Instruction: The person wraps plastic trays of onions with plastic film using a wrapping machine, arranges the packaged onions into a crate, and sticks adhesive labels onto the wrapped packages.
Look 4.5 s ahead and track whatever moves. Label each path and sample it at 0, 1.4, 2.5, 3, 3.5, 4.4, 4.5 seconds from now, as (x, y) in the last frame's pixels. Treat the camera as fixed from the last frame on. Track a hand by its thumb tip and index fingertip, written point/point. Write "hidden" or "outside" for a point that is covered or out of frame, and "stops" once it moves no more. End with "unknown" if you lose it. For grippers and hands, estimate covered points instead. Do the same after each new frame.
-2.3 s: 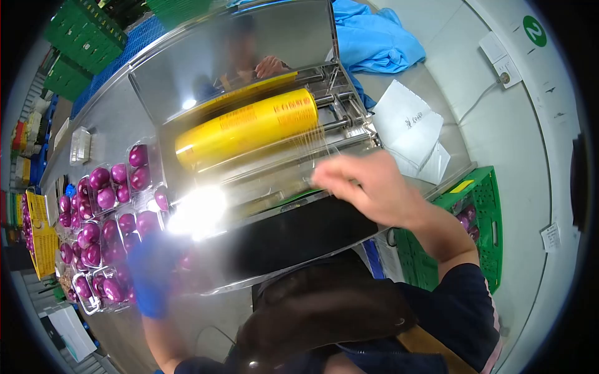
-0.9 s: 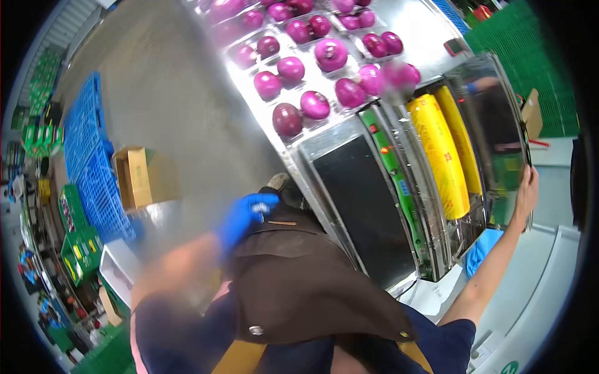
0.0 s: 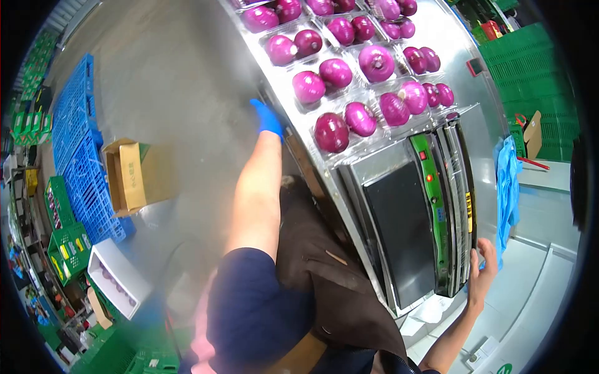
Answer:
steel wrapping machine lid: (483, 182) (453, 194) stops
yellow roll of plastic film: (469, 208) (469, 208) (469, 208) (469, 208) (469, 208) (513, 236) (491, 224)
clear tray of two red onions: hidden outside outside (484, 135) (483, 193) (519, 216) (519, 216)
left hand: (251, 100)/(275, 96) outside outside (498, 105)/(501, 108) (495, 163)/(496, 165) (545, 121)/(542, 120) (543, 131)/(540, 125)
right hand: (476, 253)/(481, 242) (406, 190)/(406, 178) (414, 170)/(415, 161) (519, 175)/(506, 169) (504, 228)/(491, 231) (539, 268)/(541, 264) (536, 228)/(534, 226)

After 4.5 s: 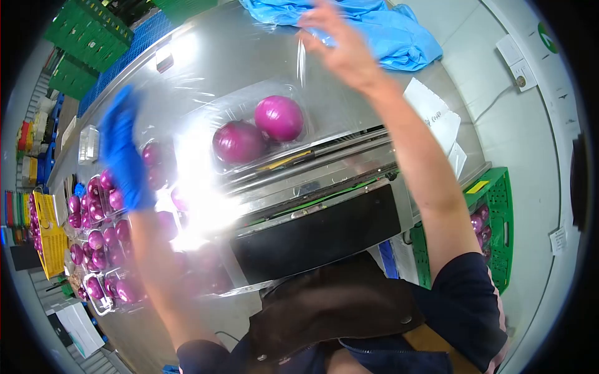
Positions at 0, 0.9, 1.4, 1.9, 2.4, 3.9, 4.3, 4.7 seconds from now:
clear tray of two red onions: (258, 130) (301, 240) (318, 284) (325, 326) (448, 312) hidden hidden hidden
left hand: (126, 112)/(129, 94) (240, 241)/(241, 242) (246, 293)/(247, 287) (286, 262)/(285, 250) (447, 288)/(448, 280) (181, 256)/(180, 240) (120, 213)/(121, 212) (114, 211)/(118, 211)
right hand: (302, 35)/(306, 27) (347, 206)/(349, 202) (378, 250)/(385, 257) (320, 309)/(309, 304) (442, 314)/(444, 273) (483, 169)/(479, 168) (141, 188)/(144, 181) (118, 158)/(112, 151)

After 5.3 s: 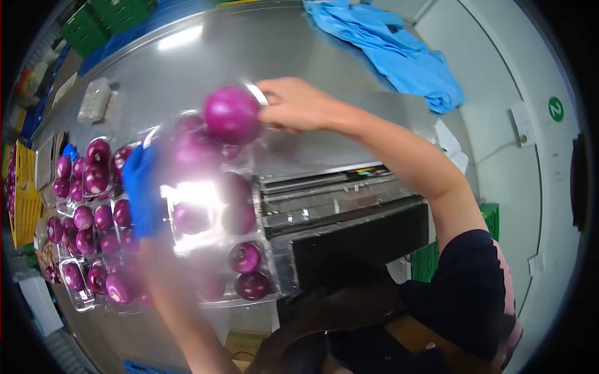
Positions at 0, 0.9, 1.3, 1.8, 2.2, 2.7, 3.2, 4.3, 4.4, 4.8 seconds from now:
yellow roll of plastic film: (363, 173) (378, 173) (357, 172) (381, 174) (368, 173) stops
clear tray of two red onions: (214, 134) (362, 137) (362, 137) (376, 245) (360, 244) (339, 291) (392, 327) (443, 277) (444, 280) hidden
left hand: (151, 138)/(159, 144) (294, 230)/(304, 219) (305, 92)/(279, 64) (341, 232)/(332, 239) (291, 249)/(285, 254) (319, 289)/(316, 285) (425, 294)/(428, 285) (448, 254)/(447, 259) (439, 255)/(438, 259) (201, 249)/(195, 232)
right hand: (265, 118)/(254, 105) (438, 193)/(433, 191) (393, 98)/(392, 93) (418, 208)/(410, 219) (413, 214)/(413, 223) (366, 276)/(364, 273) (392, 307)/(384, 300) (462, 276)/(450, 273) (459, 276)/(447, 273) (482, 261)/(477, 262)

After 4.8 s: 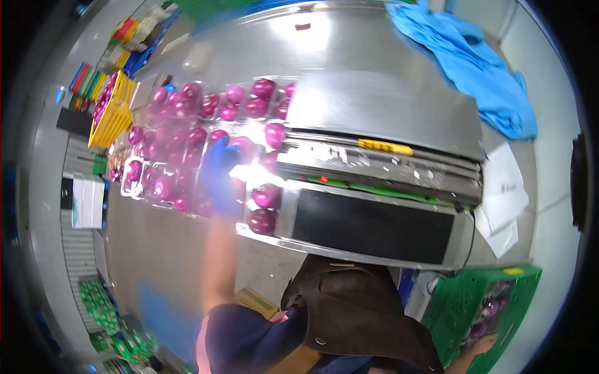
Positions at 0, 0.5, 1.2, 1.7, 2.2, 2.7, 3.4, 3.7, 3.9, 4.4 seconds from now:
yellow roll of plastic film: (384, 147) (384, 147) (384, 147) (384, 147) (384, 147) (402, 128) (393, 146) (384, 149) stops
clear tray of two red onions: (187, 99) (187, 99) (184, 100) (325, 82) (380, 102) (380, 102) (366, 202) (364, 216) (361, 220) (335, 273)
left hand: (221, 148)/(224, 140) (191, 116)/(193, 118) (184, 129)/(185, 130) (285, 103)/(287, 101) (291, 135)/(308, 113) (217, 111)/(234, 111) (324, 167)/(321, 178) (314, 192)/(315, 190) (285, 194)/(279, 196) (317, 263)/(316, 261)
right hand: (497, 332)/(493, 332) (502, 154)/(495, 157) (245, 83)/(249, 81) (353, 66)/(369, 78) (446, 158)/(442, 132) (514, 138)/(504, 130) (416, 183)/(410, 204) (420, 206)/(421, 207) (429, 209)/(430, 227) (365, 266)/(364, 267)

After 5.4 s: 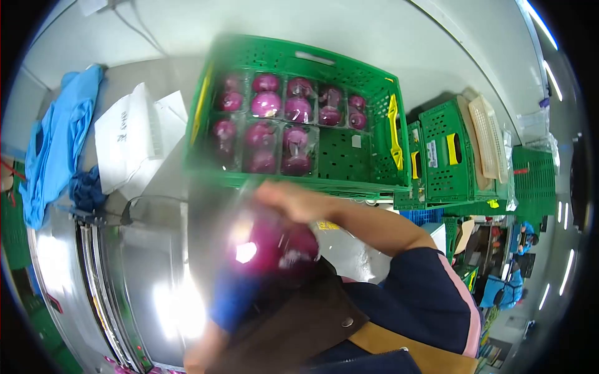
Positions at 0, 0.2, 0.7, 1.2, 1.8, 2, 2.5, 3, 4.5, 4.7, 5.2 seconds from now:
yellow roll of plastic film: (101, 311) (101, 311) (101, 311) (101, 311) (101, 311) (101, 311) (101, 311) (101, 311) (79, 336) (109, 296) (93, 317)
clear tray of two red onions: (271, 245) (348, 133) (331, 156) hidden hidden hidden hidden hidden hidden hidden hidden
clear tray of two red onions: (185, 370) (185, 370) (185, 370) (185, 370) (185, 370) (185, 370) (184, 373) outside (75, 325) (75, 325) (134, 348)
left hand: (242, 257)/(256, 243) (250, 235)/(270, 223) (195, 272)/(213, 264) outside outside outside outside outside unknown
right hand: (257, 199)/(248, 200) (378, 107)/(353, 118) (342, 135)/(335, 150) (299, 53)/(299, 53) outside outside (170, 373)/(165, 372) outside/(177, 367) unknown

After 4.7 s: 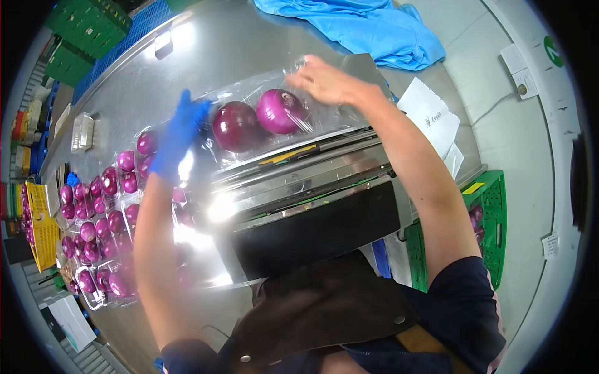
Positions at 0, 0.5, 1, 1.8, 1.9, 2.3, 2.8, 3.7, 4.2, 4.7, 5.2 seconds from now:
clear tray of two red onions: (260, 119) (297, 240) (298, 239) (342, 330) (346, 336) (411, 321) (478, 306) (457, 297) (458, 293) stops
white adhesive label sheet: (431, 117) (431, 117) (431, 117) (431, 117) (431, 117) (431, 117) (431, 117) (431, 117) (431, 117) (431, 117) (458, 171)
left hand: (196, 103)/(191, 93) (245, 230)/(249, 235) (221, 244)/(226, 248) (325, 294)/(321, 262) (352, 305)/(354, 265) (401, 297)/(396, 288) (473, 299)/(474, 294) (466, 280)/(468, 274) (451, 265)/(453, 255) (443, 169)/(435, 165) (473, 201)/(473, 182)
right hand: (292, 80)/(299, 72) (340, 203)/(341, 214) (358, 203)/(366, 214) (322, 310)/(313, 310) (333, 314)/(329, 306) (436, 329)/(449, 298) (489, 305)/(481, 302) (464, 290)/(455, 298) (458, 283)/(459, 287) (486, 189)/(484, 185) (488, 224)/(500, 204)

